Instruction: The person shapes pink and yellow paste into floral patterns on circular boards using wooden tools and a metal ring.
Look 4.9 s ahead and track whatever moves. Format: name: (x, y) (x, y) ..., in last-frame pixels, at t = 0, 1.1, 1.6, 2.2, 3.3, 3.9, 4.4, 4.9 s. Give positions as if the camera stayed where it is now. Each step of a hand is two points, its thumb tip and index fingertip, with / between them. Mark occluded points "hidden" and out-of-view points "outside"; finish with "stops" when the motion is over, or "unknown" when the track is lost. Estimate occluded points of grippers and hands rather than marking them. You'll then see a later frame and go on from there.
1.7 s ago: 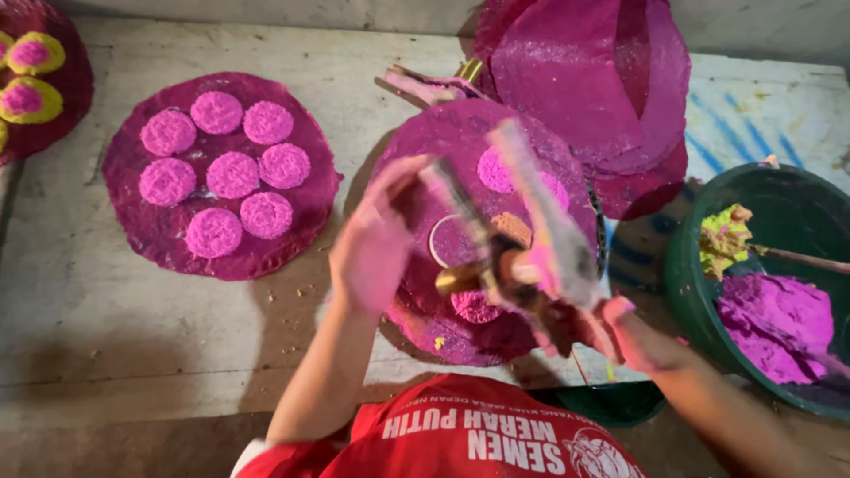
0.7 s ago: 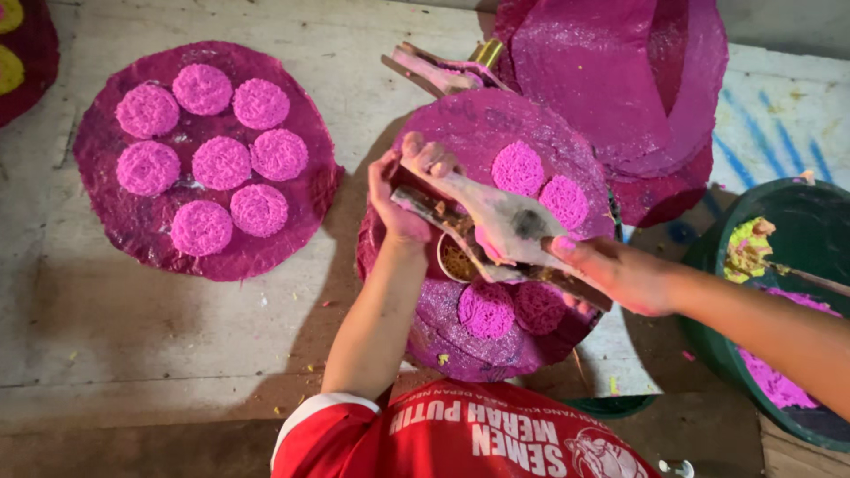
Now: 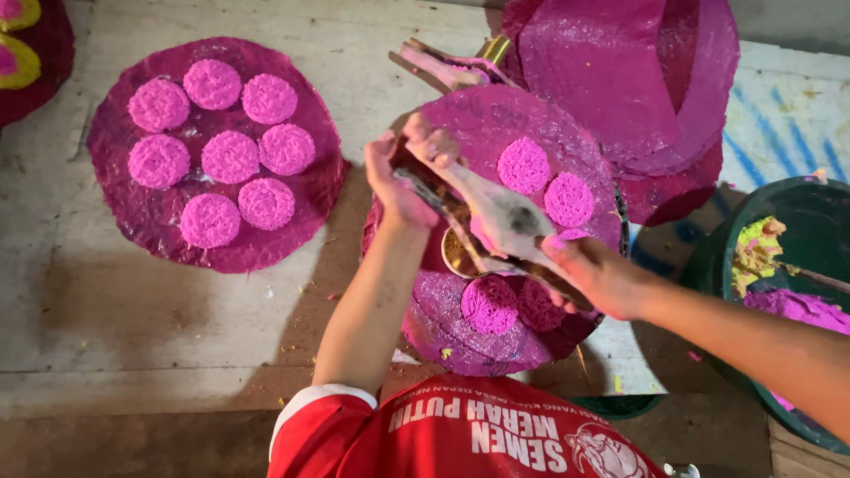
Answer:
wooden dough press with brass nozzle: (498, 228) (606, 202) (663, 191) (512, 158) (496, 160) (516, 140) (586, 135) (686, 223)
white ring mold: (465, 252) (467, 251) (460, 184) (469, 189) (469, 189) (469, 189) (466, 194) (464, 184)
left hand: (388, 132)/(411, 140) (454, 293)/(465, 209) (459, 219)/(449, 130) (366, 66)/(415, 76) (371, 79)/(402, 91) (378, 57)/(447, 57) (452, 177)/(426, 136) (484, 221)/(451, 127)
right hand: (551, 236)/(545, 283) (695, 253)/(601, 241) (747, 254)/(637, 215) (559, 159)/(568, 216) (534, 161)/(549, 201) (561, 152)/(559, 187) (625, 174)/(585, 210) (710, 281)/(638, 275)

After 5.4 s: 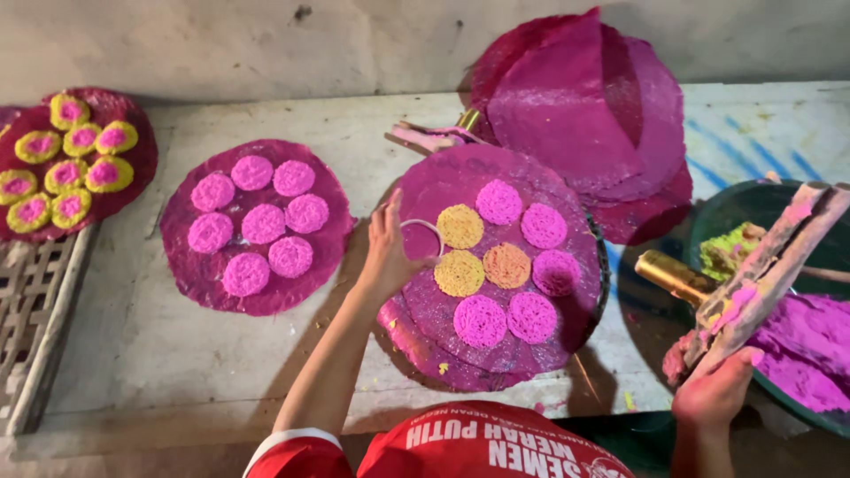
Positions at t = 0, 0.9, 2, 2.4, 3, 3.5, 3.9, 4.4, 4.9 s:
wooden dough press with brass nozzle: (737, 299) outside (654, 268) (666, 252) (746, 323) (603, 246) (537, 234) (493, 225) (497, 261)
white ring mold: (418, 243) (451, 251) stops
wooden spatula with yellow paste: (821, 274) (821, 274) (773, 293) (800, 324) outside (734, 315) (616, 302) (588, 292) (567, 287)
left hand: (438, 261)/(394, 189) outside (679, 307)/(674, 287) (690, 287)/(684, 266) (781, 325)/(776, 295) (624, 250)/(603, 213) (551, 250)/(519, 195) (438, 220)/(460, 177) (503, 288)/(485, 217)
right hand: (765, 364)/(699, 347) outside (790, 295)/(785, 281) (823, 334)/(804, 329) outside/(841, 333) (769, 351)/(747, 307) (637, 335)/(626, 301) (622, 313)/(593, 303) (597, 308)/(585, 308)

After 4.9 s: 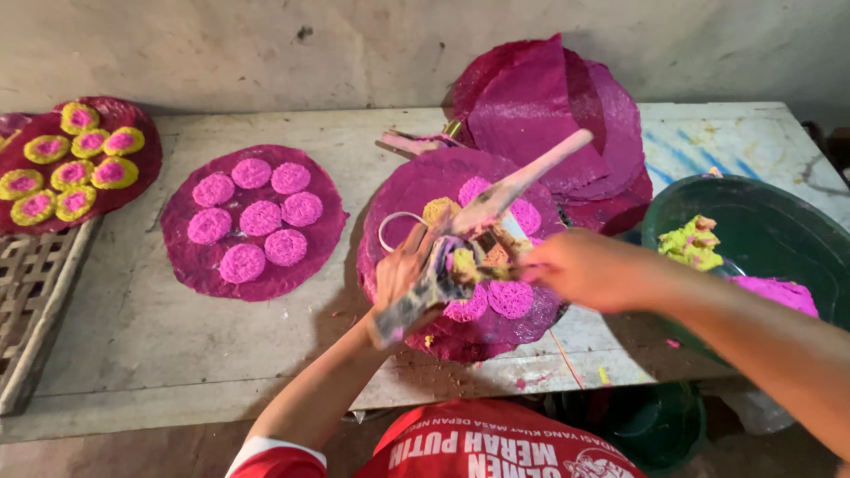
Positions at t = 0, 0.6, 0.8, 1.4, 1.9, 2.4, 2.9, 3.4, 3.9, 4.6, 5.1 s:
wooden dough press with brass nozzle: (452, 252) (445, 261) (433, 266) (454, 230) (561, 232) (490, 228) (596, 276) (482, 338) (465, 294) (438, 198) (438, 214)
wooden spatula with yellow paste: (511, 271) (534, 278) (512, 290) (535, 271) (625, 303) (784, 252) (784, 278) stops
left hand: (458, 279)/(440, 211) (464, 286)/(464, 240) (442, 284)/(429, 237) (468, 260)/(450, 212) (509, 224)/(544, 186) (515, 249)/(490, 221) (601, 335)/(605, 313) (481, 382)/(488, 331) (446, 331)/(461, 274) (333, 173)/(351, 160) (346, 193)/(361, 184)
right hand: (535, 287)/(527, 290) (511, 297)/(497, 268) (536, 312)/(505, 275) (551, 302)/(540, 276) (649, 317)/(609, 301) (810, 279)/(786, 253) (770, 245)/(750, 167) (572, 361)/(543, 291) (538, 280)/(499, 265) (490, 195)/(488, 228) (473, 211)/(486, 238)

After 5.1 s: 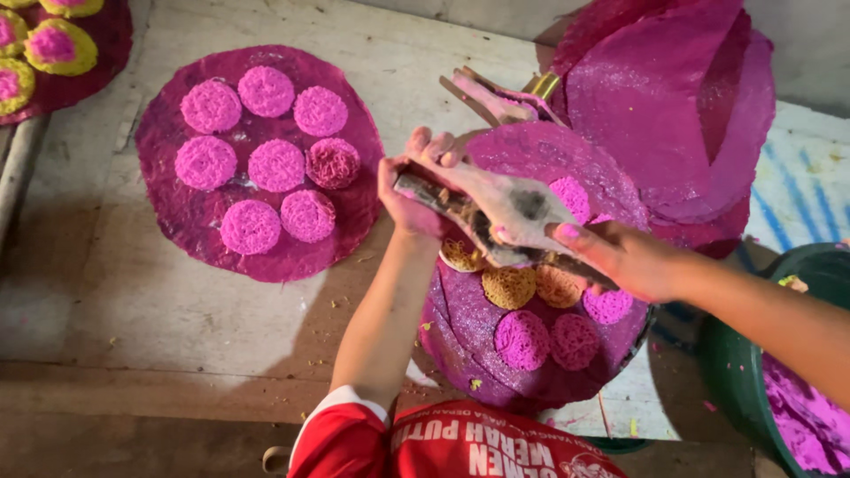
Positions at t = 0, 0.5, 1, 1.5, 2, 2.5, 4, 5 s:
wooden dough press with brass nozzle: (511, 219) (494, 216) (507, 207) (662, 236) (707, 377) (669, 364) (670, 352) (670, 352)
white ring mold: (464, 246) (464, 246) (464, 246) (469, 245) (423, 258) (385, 354) stops
round magenta sheet with pink and yellow dough rounds: (534, 263) (534, 263) (534, 263) (534, 263) (534, 263) (534, 263) (531, 263) (231, 332)
left hand: (390, 155)/(415, 148) (364, 134)/(399, 141) (394, 123)/(418, 135) (485, 251)/(457, 154) (431, 309)/(412, 214) (392, 335)/(377, 288) (486, 203)/(483, 190) (97, 324)/(90, 323)
right hand: (560, 231)/(553, 252) (535, 235)/(523, 254) (551, 224)/(544, 251) (707, 306)/(630, 264) (672, 406)/(675, 416) (641, 386)/(682, 395) (633, 247)/(652, 233) (290, 180)/(282, 171)

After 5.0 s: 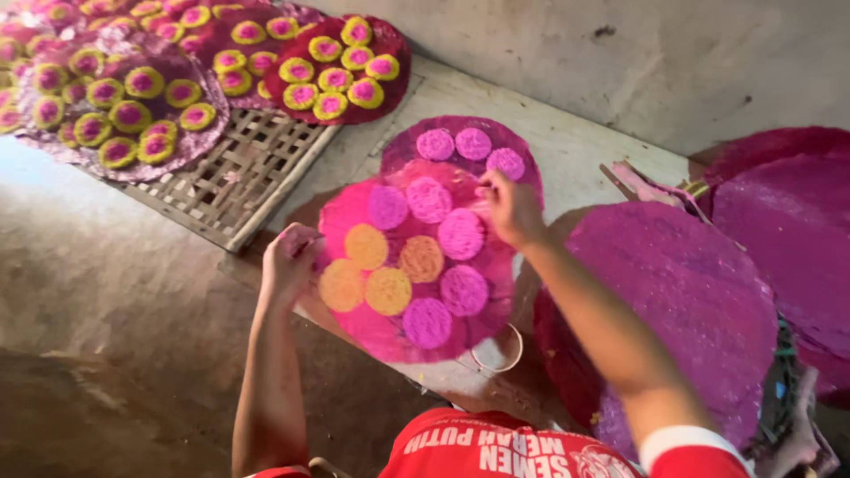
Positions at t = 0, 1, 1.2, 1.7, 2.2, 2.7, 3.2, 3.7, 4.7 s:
wooden dough press with brass nozzle: (801, 438) (801, 438) (801, 438) (819, 456) (703, 350) (629, 303) (639, 302) (670, 314) outside
white ring mold: (497, 347) (497, 336) (488, 324) (593, 328) (601, 336) stops
round magenta sheet with pink and yellow dough rounds: (412, 263) (430, 244) stops
left hand: (323, 242)/(320, 240) (472, 331)/(484, 316) (472, 321)/(472, 312) (581, 320)/(581, 307) (612, 223)/(674, 217) (524, 227)/(546, 248) (548, 233)/(564, 255) (574, 241)/(600, 252) outside
right hand: (482, 183)/(479, 176) (669, 383)/(667, 372) (701, 431)/(743, 399) outside (766, 396)/(700, 401) (671, 321)/(701, 372) (679, 324)/(687, 342) (720, 339)/(721, 367) outside

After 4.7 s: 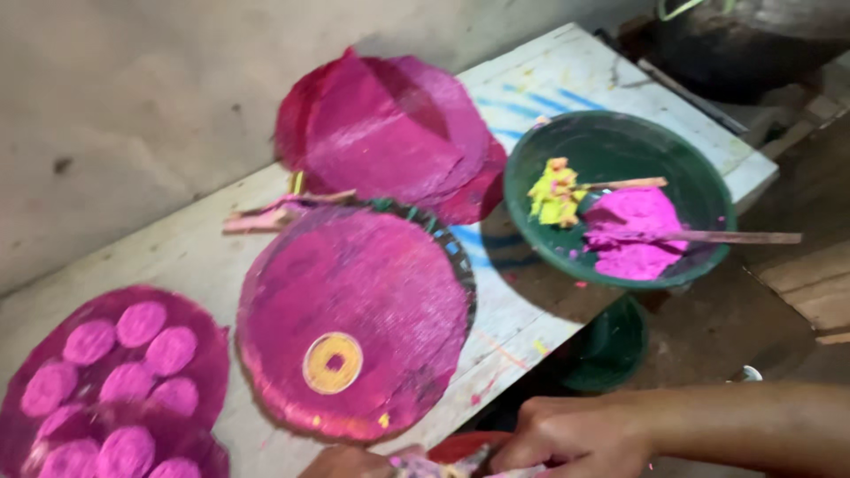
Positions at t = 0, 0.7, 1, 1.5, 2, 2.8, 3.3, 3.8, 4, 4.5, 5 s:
wooden dough press with brass nozzle: (452, 465) (496, 211) (492, 214) (497, 216) (496, 191) (406, 287) (288, 306) (287, 295) (330, 294) (300, 335) (324, 326)
wooden spatula with yellow paste: (624, 185) (609, 194) (603, 198) (610, 185) (649, 176) (486, 261) (404, 313) (408, 278) (395, 262) (376, 299) (365, 303)
left hand: outside/(422, 468) (523, 234)/(519, 225) (526, 228)/(524, 223) (532, 232)/(523, 221) (520, 198)/(506, 192) (434, 295)/(425, 275) (319, 295)/(269, 275) (314, 302)/(244, 276) (329, 303)/(288, 265) (333, 329)/(304, 309) (340, 323)/(317, 302)
right hand: outside/(553, 474) (620, 175)/(621, 161) (615, 210)/(611, 202) (629, 185)/(606, 175) (678, 173)/(651, 170) (533, 267)/(502, 262) (435, 320)/(415, 305) (427, 281)/(408, 274) (411, 258)/(413, 260) (419, 269)/(393, 265) (399, 293)/(376, 286)

